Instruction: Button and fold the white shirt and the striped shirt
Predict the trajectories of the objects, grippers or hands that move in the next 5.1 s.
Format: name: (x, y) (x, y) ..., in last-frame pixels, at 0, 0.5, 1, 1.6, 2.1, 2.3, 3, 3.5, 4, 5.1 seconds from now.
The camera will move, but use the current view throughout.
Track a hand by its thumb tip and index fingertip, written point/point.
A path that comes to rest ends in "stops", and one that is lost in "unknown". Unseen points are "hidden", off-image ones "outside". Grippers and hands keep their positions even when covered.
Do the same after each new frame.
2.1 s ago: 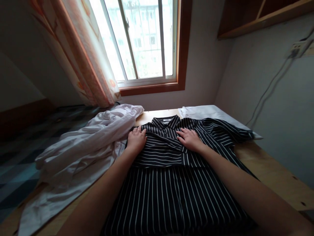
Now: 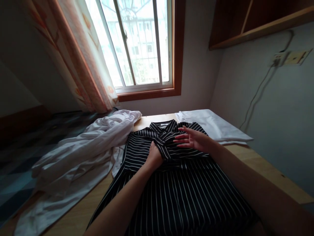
left hand: (168, 148)/(168, 143) (164, 142)/(162, 146) (164, 144)/(159, 135) (161, 154)/(162, 145) (162, 156)/(164, 148) (162, 157)/(164, 149) (162, 156)/(164, 148) (161, 155)/(167, 146) (181, 168)/(180, 153) (181, 169)/(182, 155)
right hand: (183, 127)/(179, 130) (194, 128)/(194, 127) (205, 130)/(203, 128) (195, 134)/(197, 129) (191, 128)/(194, 126) (193, 127)/(195, 127) (189, 131)/(188, 132) (177, 146)/(176, 140) (179, 144)/(179, 138) (195, 129)/(195, 127)

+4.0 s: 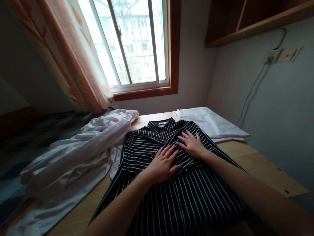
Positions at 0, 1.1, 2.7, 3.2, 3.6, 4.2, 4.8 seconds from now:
right hand: (178, 143)/(178, 137) (194, 127)/(193, 125) (220, 154)/(214, 152) (221, 149)/(216, 148) unknown

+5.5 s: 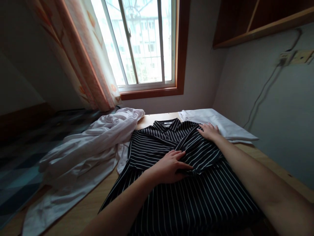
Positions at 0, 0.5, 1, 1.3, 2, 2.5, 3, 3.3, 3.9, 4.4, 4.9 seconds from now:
left hand: (185, 178)/(193, 169) (181, 174)/(191, 163) unknown
right hand: (198, 129)/(199, 125) (180, 146)/(178, 141) (181, 144)/(178, 140) (182, 141)/(179, 138) (180, 143)/(178, 139) (181, 143)/(178, 140) (179, 153)/(178, 151) (181, 181)/(182, 167) (183, 161)/(185, 164) (187, 140)/(187, 142) (185, 143)/(185, 148)

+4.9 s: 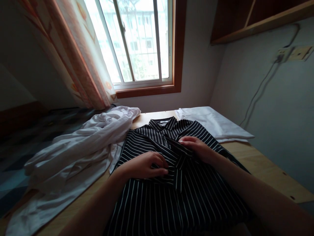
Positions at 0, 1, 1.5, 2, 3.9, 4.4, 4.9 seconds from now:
black shirt with white stripes: (174, 172) (174, 172) (173, 173) (173, 177) (172, 172) (171, 159) (171, 159)
left hand: (167, 173)/(164, 176) (175, 175)/(179, 157) (175, 173)/(177, 152) (140, 138)/(142, 124) (143, 131)/(144, 130) (139, 110)/(139, 109) (137, 126)/(141, 122)
right hand: (180, 143)/(180, 148) (176, 147)/(177, 138) (192, 135)/(196, 129) (191, 128)/(186, 118) (184, 128)/(181, 126) (181, 105)/(180, 102) (193, 123)/(189, 119)

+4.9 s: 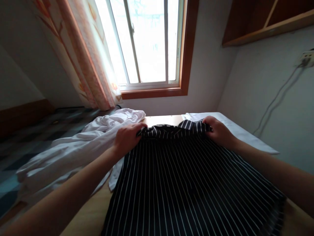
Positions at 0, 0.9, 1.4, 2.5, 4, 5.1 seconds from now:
black shirt with white stripes: (179, 174) (183, 179) (179, 164) (181, 164) (181, 164) (182, 169)
left hand: (142, 133)/(147, 127) (143, 167)/(155, 158) (144, 153)/(153, 143) (143, 154)/(152, 145) (147, 172)/(151, 150) (148, 159)/(150, 158)
right hand: (205, 132)/(200, 126) (215, 165)/(200, 153) (196, 148)/(189, 140) (221, 137)/(221, 138) (229, 137)/(228, 133) (216, 165)/(209, 157)

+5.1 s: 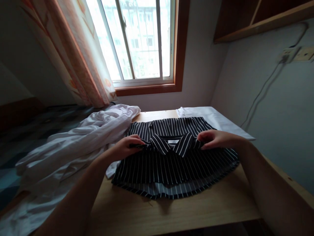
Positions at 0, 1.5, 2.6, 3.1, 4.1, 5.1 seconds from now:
black shirt with white stripes: (174, 156) (172, 156) (173, 162) stops
left hand: (143, 149)/(145, 148) (146, 193)/(151, 181) (160, 153)/(159, 140) (159, 151)/(152, 139) (159, 135)/(154, 128) (145, 131)/(138, 128)
right hand: (202, 150)/(197, 145) (198, 159)/(195, 159) (179, 144)/(176, 135) (182, 139)/(184, 132) (172, 129)/(174, 126) (194, 124)/(197, 123)

